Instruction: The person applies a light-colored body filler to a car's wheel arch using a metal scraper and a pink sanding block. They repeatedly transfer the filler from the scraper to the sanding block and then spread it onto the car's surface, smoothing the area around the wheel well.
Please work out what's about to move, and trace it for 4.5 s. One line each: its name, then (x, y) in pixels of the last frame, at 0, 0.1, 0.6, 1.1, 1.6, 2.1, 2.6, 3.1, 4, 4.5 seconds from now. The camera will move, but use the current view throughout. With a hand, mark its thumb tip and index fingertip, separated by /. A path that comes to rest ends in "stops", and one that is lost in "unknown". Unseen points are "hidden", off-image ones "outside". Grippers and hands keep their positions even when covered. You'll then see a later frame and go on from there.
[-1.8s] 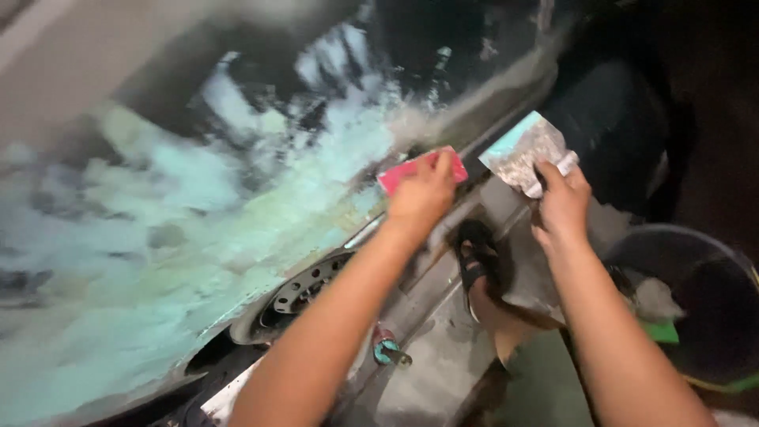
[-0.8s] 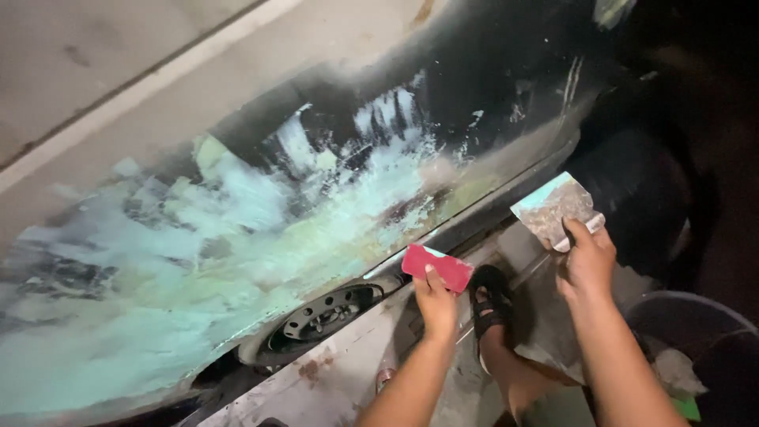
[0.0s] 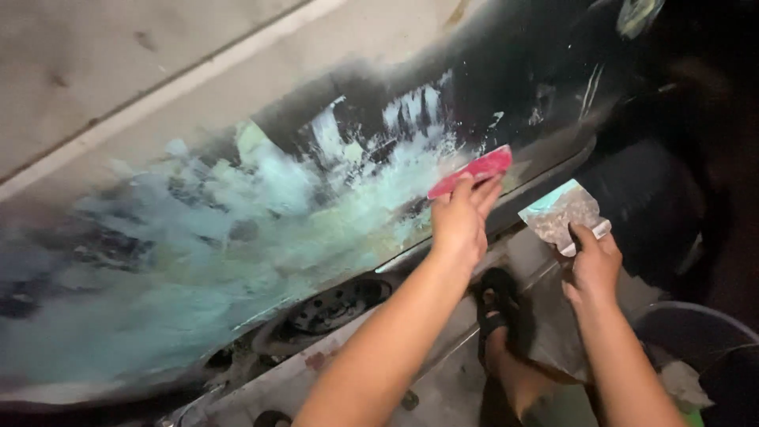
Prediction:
pink plastic spreader: (470, 173) (469, 190) (348, 358) outside outside outside outside outside outside outside
metal scraper: (565, 216) (566, 217) (447, 273) outside (329, 410) (355, 402) (341, 407) (353, 399) (355, 395) (358, 412)
left hand: (471, 178)/(462, 181) (468, 201)/(472, 191) (337, 372)/(347, 349) outside/(273, 422) outside outside outside outside outside outside
right hand: (572, 221)/(578, 218) (576, 225)/(580, 215) (466, 288)/(474, 275) outside (369, 411)/(334, 406) (364, 409)/(366, 389) (345, 411)/(361, 377) (360, 407)/(372, 378) (363, 400)/(371, 392) (379, 426)/(373, 412)

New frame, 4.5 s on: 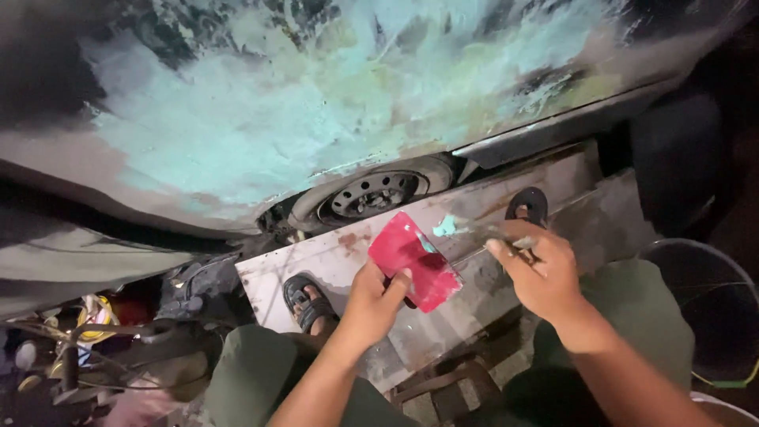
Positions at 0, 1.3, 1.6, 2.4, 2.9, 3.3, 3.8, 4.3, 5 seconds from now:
pink plastic spreader: (414, 262) (422, 263) (434, 266) (421, 272) (397, 254) (419, 260) (433, 271) (421, 264) (416, 281)
metal scraper: (480, 234) (482, 241) (481, 237) (449, 263) (525, 237) (480, 243) (477, 240) (498, 235) (449, 289)
left hand: (407, 273)/(407, 256) (416, 278)/(412, 257) (419, 286)/(425, 266) (405, 272)/(416, 252) (393, 269)/(395, 280) (417, 282)/(408, 271) (429, 293)/(426, 276) (418, 294)/(411, 282) (404, 284)/(411, 268)
right hand: (500, 246)/(498, 233) (497, 241)/(502, 243) (496, 239)/(499, 242) (476, 281)/(464, 260) (543, 248)/(548, 240) (496, 246)/(494, 236) (493, 243)/(507, 256) (525, 251)/(528, 242) (481, 311)/(458, 295)

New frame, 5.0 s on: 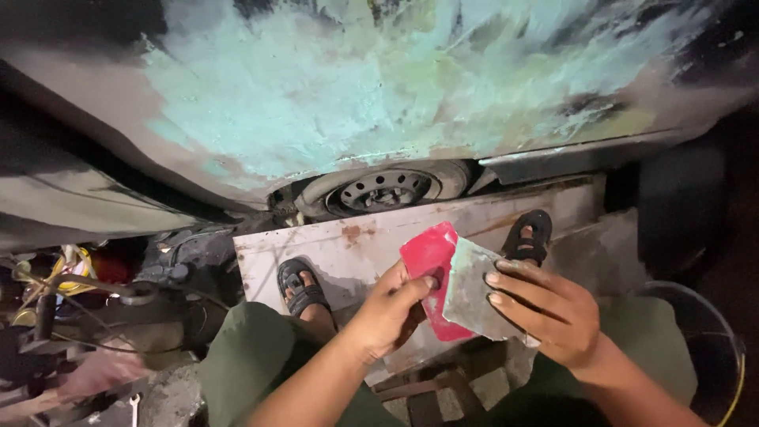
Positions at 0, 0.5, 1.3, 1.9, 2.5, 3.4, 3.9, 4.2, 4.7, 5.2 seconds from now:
pink plastic spreader: (444, 280) (453, 282) (445, 265) (460, 271) (448, 283) (433, 254) (445, 264) (440, 261) (438, 271) (417, 243)
metal scraper: (489, 292) (500, 268) (501, 255) (503, 251) (476, 277) (488, 248) (491, 246) (508, 238) (475, 270) (521, 242)
left hand: (432, 281)/(440, 266) (436, 284)/(441, 274) (442, 289)/(429, 274) (424, 296)/(444, 275) (441, 279)/(454, 267) (431, 279)/(422, 266) (435, 282)/(436, 276) (429, 288)/(427, 259) (428, 273)/(438, 272) (416, 266)/(411, 251)
right hand: (521, 318)/(496, 299) (521, 288)/(510, 275) (517, 260)/(529, 270) (517, 257)/(527, 266) (505, 292)/(484, 283) (504, 255)/(513, 259) (502, 250)/(511, 256) (524, 246)/(525, 243) (497, 282)/(490, 272) (537, 254)/(541, 236)

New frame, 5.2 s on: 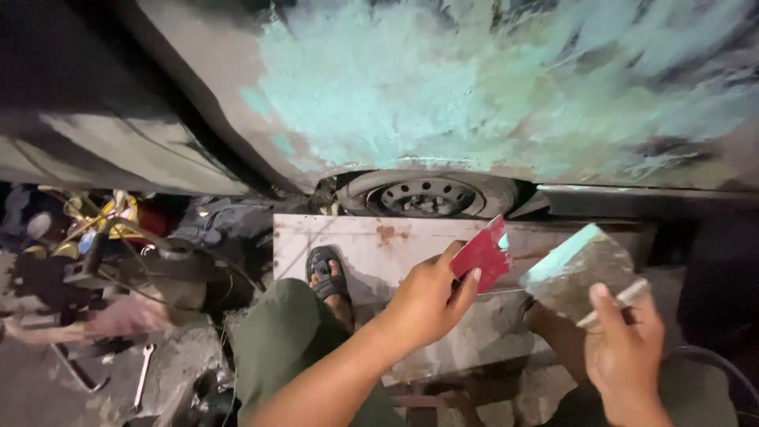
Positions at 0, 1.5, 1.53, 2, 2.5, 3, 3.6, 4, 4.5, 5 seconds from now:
pink plastic spreader: (480, 255) (491, 290) (490, 290) (509, 301) (490, 270) (497, 284) (490, 294) (499, 297) (487, 264) (493, 279)
metal scraper: (582, 276) (543, 317) (543, 317) (554, 288) (569, 280) (548, 275) (554, 308) (555, 307) (586, 297) (551, 276)
left hand: (477, 277)/(471, 262) (481, 289)/(491, 269) (482, 289)/(489, 267) (490, 300)/(496, 283) (482, 289)/(471, 277) (473, 306)/(479, 292) (478, 288)/(487, 275) (485, 294)/(489, 277) (483, 281)/(479, 272) (481, 308)/(484, 291)
right hand: (600, 291)/(606, 274) (561, 340)/(557, 322) (567, 341)/(559, 321) (550, 319)/(565, 296) (587, 293)/(599, 303) (567, 280)/(561, 281) (578, 339)/(566, 311) (572, 335)/(567, 316) (609, 311)/(603, 287) (572, 286)/(582, 303)

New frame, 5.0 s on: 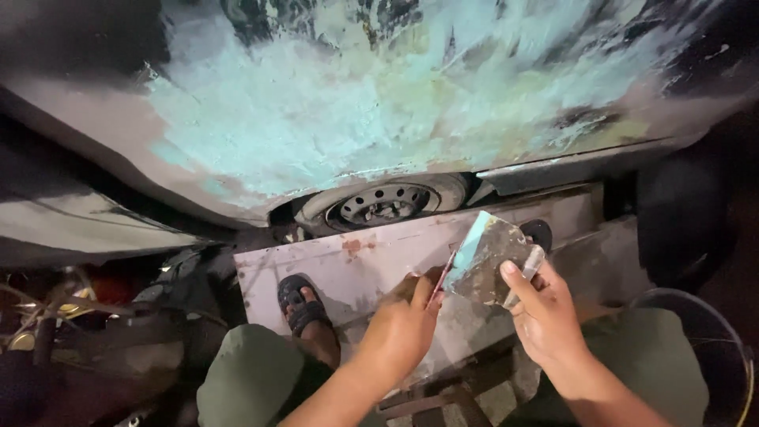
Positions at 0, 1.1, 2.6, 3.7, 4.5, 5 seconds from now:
pink plastic spreader: (442, 275) (421, 283) (450, 292) (427, 268) (433, 285) (433, 287)
metal scraper: (491, 261) (498, 288) (483, 281) (478, 252) (510, 259) (474, 278)
left hand: (436, 306)/(437, 288) (402, 282)/(407, 268) (438, 293)/(442, 281) (428, 290)/(422, 266) (422, 287)/(427, 294) (419, 285)/(421, 263)
right hand: (510, 267)/(523, 280) (527, 306)/(515, 289) (526, 317)/(504, 280) (493, 256)/(494, 260) (533, 277)/(524, 261) (505, 293)/(491, 284)

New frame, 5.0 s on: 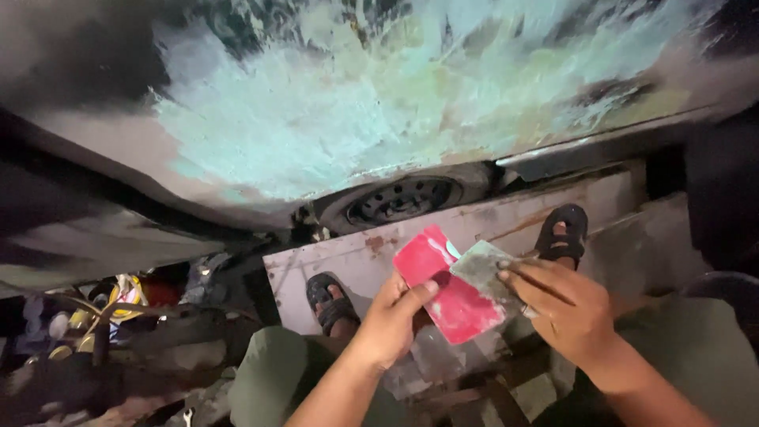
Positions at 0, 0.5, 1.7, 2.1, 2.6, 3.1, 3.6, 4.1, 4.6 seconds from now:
pink plastic spreader: (447, 285) (424, 264) (455, 285) (453, 291) (426, 261) (467, 272) (440, 265) (454, 288) (423, 257)
metal scraper: (489, 274) (538, 250) (520, 271) (495, 290) (552, 239) (507, 257) (523, 257) (490, 283) (535, 245)
left hand: (431, 283)/(434, 260) (423, 283)/(410, 268) (442, 285)/(451, 278) (442, 288)/(453, 268) (423, 281)/(416, 275) (434, 294)/(449, 270) (440, 285)/(435, 286) (441, 284)/(452, 259) (421, 274)/(425, 271)
right hand: (523, 289)/(507, 280) (558, 256)/(554, 244) (547, 284)/(542, 269) (517, 307)/(509, 297) (570, 249)/(571, 235) (516, 262)/(515, 268) (543, 268)/(539, 251) (506, 307)/(500, 289) (557, 251)/(554, 252)

